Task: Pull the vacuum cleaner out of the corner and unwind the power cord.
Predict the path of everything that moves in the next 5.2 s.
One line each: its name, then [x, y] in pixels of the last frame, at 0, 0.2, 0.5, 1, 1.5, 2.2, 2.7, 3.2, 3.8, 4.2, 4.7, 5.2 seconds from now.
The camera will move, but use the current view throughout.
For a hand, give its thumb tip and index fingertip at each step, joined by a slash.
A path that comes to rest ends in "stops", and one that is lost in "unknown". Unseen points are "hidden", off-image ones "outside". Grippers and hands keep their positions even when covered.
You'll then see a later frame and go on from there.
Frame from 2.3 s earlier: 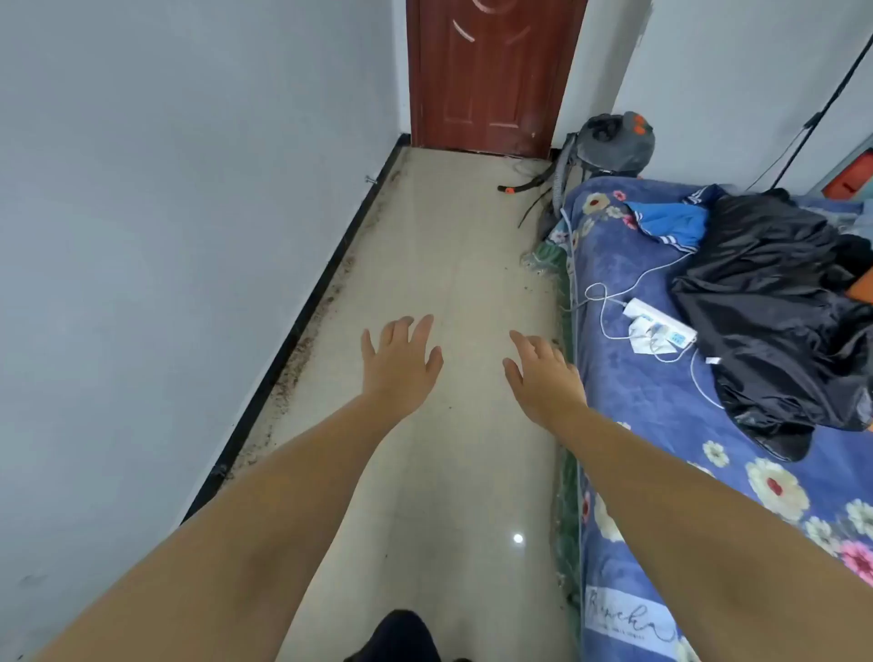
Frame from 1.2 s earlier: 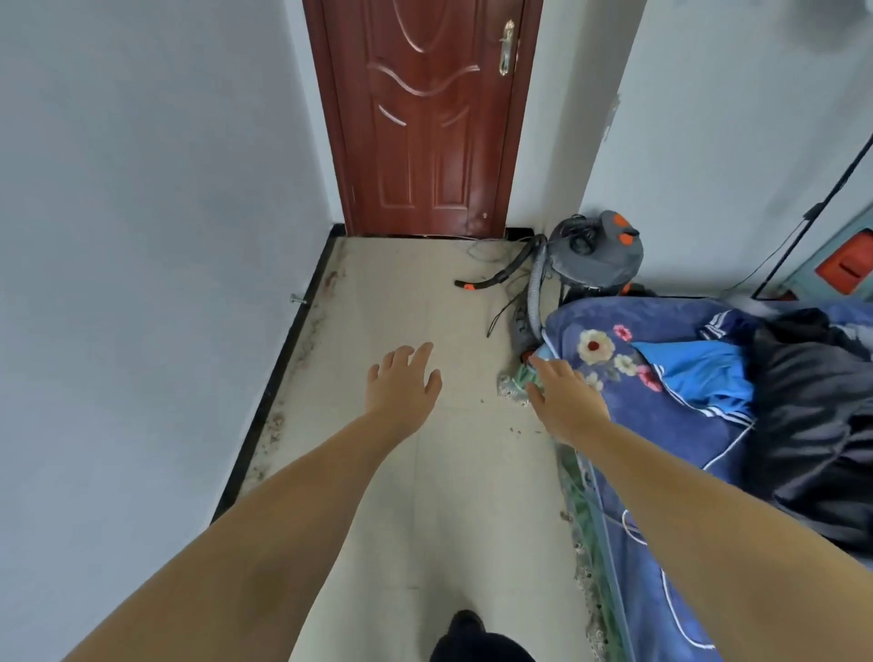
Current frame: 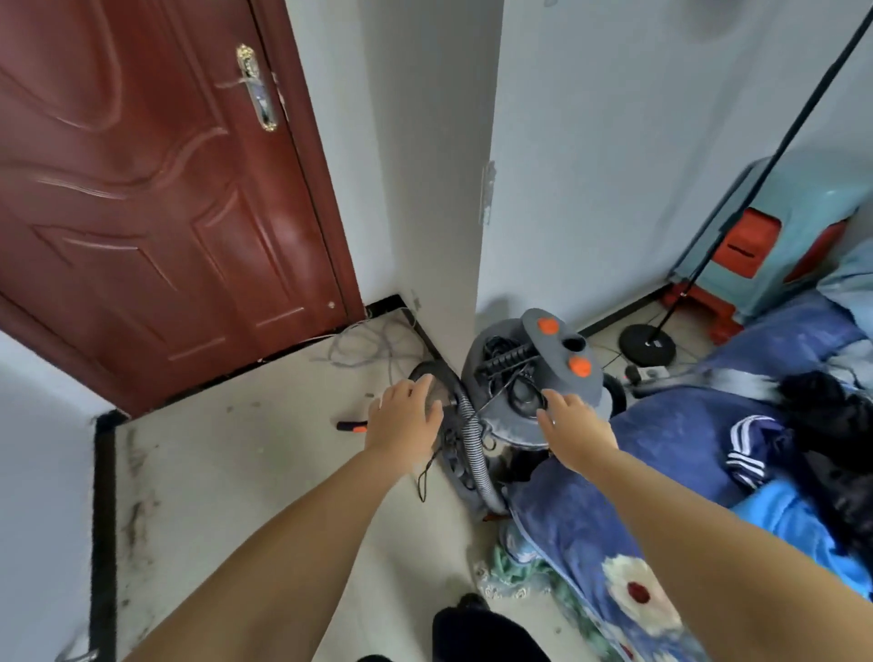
gray canister vacuum cleaner: [535, 378] [535, 378] [535, 378] [534, 377] [503, 379] [439, 413] [393, 469] [377, 570] outside outside outside outside
left hand: [433, 399]/[426, 374] [435, 353]/[429, 334] [469, 340]/[467, 331] [505, 354]/[486, 328] [466, 364]/[447, 343] [399, 415]/[372, 400] [350, 493]/[319, 485] [341, 633]/[289, 640] outside outside outside outside
right hand: [543, 409]/[544, 393] [525, 367]/[530, 357] [520, 354]/[531, 368] [531, 363]/[535, 375] [498, 370]/[501, 381] [434, 408]/[431, 418] [392, 477]/[388, 489] [383, 580]/[390, 588] outside outside outside outside

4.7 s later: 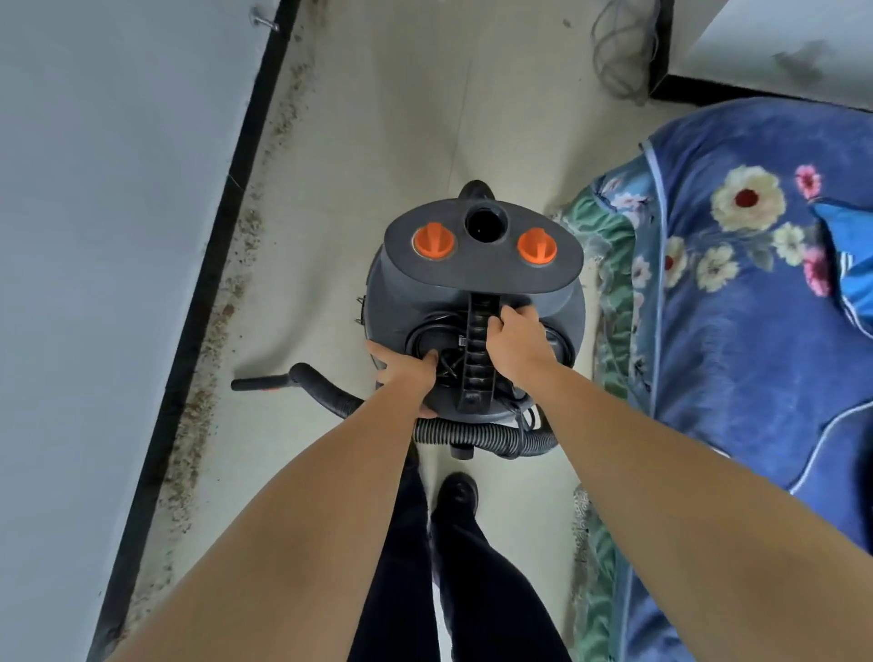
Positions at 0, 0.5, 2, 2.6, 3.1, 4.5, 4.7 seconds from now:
gray canister vacuum cleaner: [475, 304] [463, 465] outside outside stops
black power cord with plug: [442, 344] [442, 344] [442, 344] [500, 585] [498, 570] outside hidden
left hand: [431, 355]/[366, 343] [419, 519]/[351, 500] outside outside outside unknown
right hand: [496, 316]/[496, 330] [489, 483]/[491, 483] outside outside outside unknown

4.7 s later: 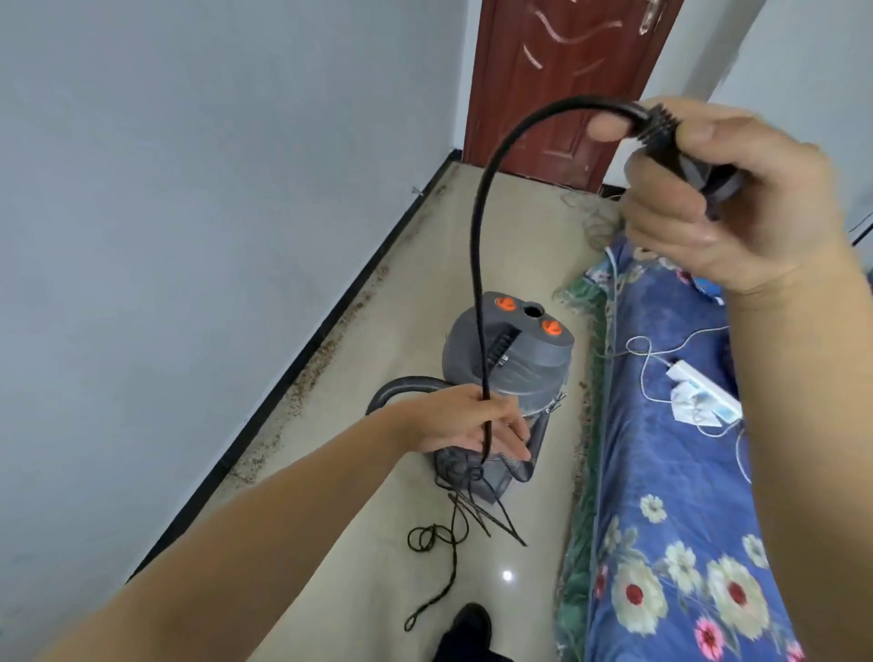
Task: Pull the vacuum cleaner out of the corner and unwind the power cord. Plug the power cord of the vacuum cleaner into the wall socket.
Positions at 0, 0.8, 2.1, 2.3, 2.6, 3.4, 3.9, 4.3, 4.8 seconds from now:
black power cord with plug: [479, 293] [139, 591] [145, 657] [148, 649] [108, 659] outside [438, 528] stops
left hand: [519, 403]/[524, 440] [218, 575]/[230, 585] outside outside outside outside outside outside [82, 530]/[113, 514]
right hand: [641, 153]/[579, 134] [18, 541]/[10, 521] [73, 626]/[68, 639] [69, 626]/[69, 641] [14, 633]/[13, 649] outside [18, 613]/[30, 624] [70, 592]/[80, 597] [162, 520]/[164, 530]

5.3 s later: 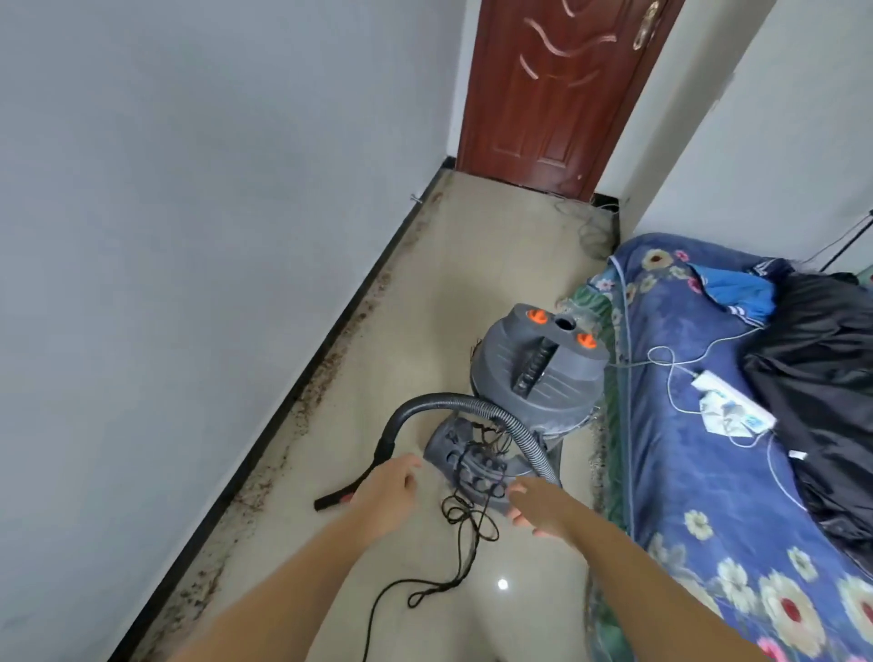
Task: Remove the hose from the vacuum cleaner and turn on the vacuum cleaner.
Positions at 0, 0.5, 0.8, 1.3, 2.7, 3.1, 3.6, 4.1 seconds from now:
ribbed vacuum hose with black and orange nozzle: [443, 401] [443, 401] [457, 418] [436, 416] [457, 316] [411, 398] [419, 430] [438, 436]
left hand: [411, 470]/[421, 460] [482, 423]/[487, 422] [484, 401]/[491, 407] [463, 380]/[463, 394] [436, 273]/[456, 286] [515, 358]/[498, 357] [627, 438]/[607, 421] [522, 435]/[465, 443]
right hand: [515, 493]/[508, 499] [561, 385]/[552, 385] [542, 375]/[519, 362] [512, 360]/[493, 350] [540, 292]/[531, 293] [537, 338]/[527, 351] [456, 331]/[425, 379] [494, 420]/[494, 396]

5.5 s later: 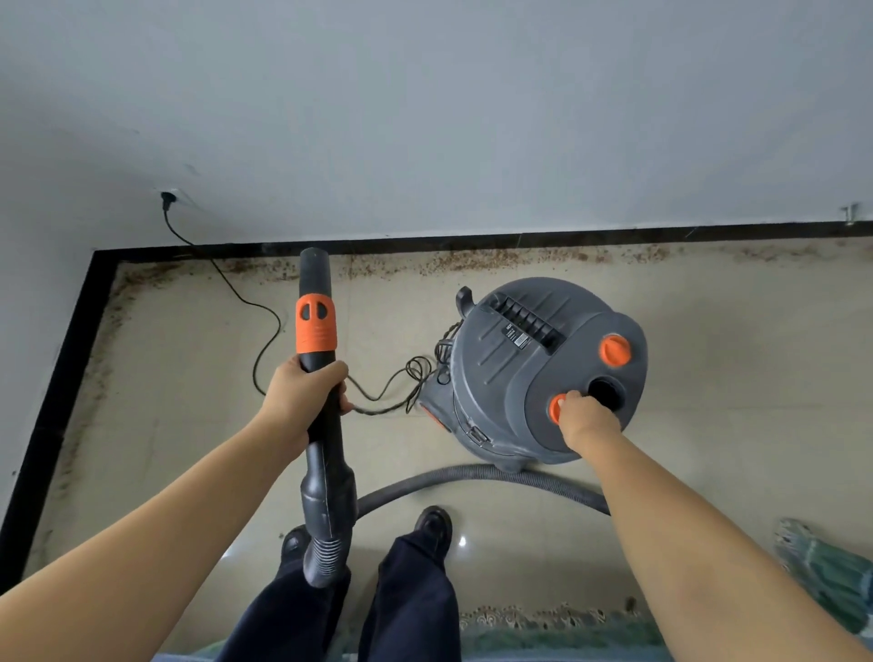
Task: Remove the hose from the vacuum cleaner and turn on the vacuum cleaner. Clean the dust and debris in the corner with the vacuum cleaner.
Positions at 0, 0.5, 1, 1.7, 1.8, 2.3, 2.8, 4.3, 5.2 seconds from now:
ribbed vacuum hose with black and orange nozzle: [325, 457] [300, 436] [61, 487] outside outside outside [53, 508] [116, 543] [100, 538]
left hand: [341, 377]/[334, 372] [315, 350]/[307, 346] outside/[9, 342] outside outside outside [93, 493]/[88, 499] [128, 519]/[132, 518] [117, 520]/[120, 523]
right hand: [573, 417]/[577, 402] [474, 360]/[487, 368] outside/[16, 434] outside outside outside [10, 525]/[12, 518] [87, 574]/[88, 570] [71, 561]/[72, 556]

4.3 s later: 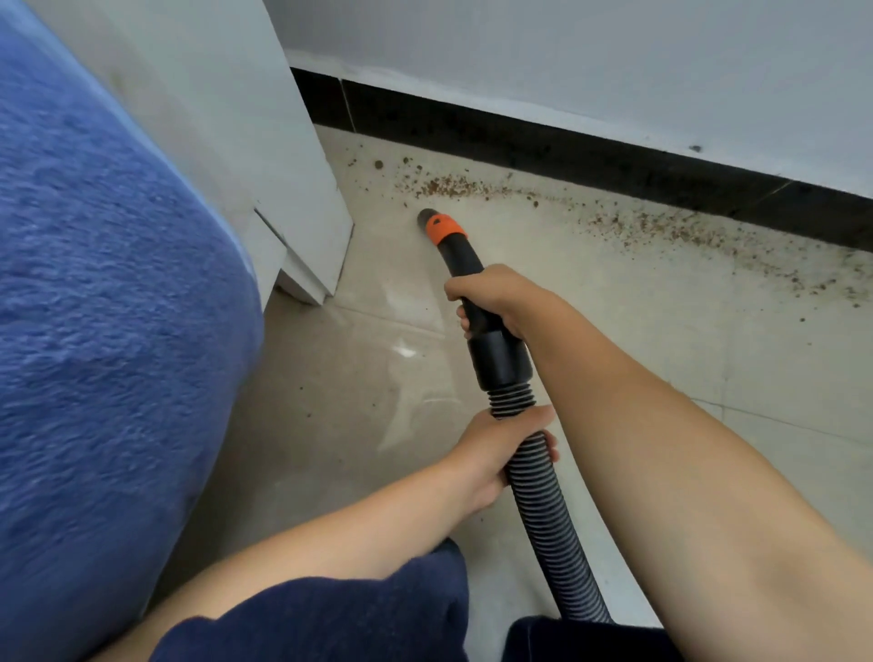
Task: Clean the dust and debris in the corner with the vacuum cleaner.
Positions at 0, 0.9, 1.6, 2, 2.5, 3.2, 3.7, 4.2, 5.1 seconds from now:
ribbed vacuum hose with black and orange nozzle: [501, 366] [520, 332] [529, 313] [488, 305] [467, 281] [424, 268] [441, 300] [473, 316] [665, 433]
left hand: [555, 413]/[551, 417] [559, 384]/[547, 390] [559, 360]/[550, 366] [537, 347]/[527, 355] [512, 319]/[501, 330] [474, 292]/[470, 303] [497, 329]/[493, 340] [528, 356]/[521, 365] [713, 504]/[682, 507]
right hand: [449, 300]/[456, 296] [487, 265]/[495, 263] [509, 245]/[518, 246] [438, 247]/[445, 244] [426, 222]/[433, 219] [373, 212]/[381, 208] [388, 244]/[395, 241] [420, 261]/[427, 257] [644, 355]/[652, 357]

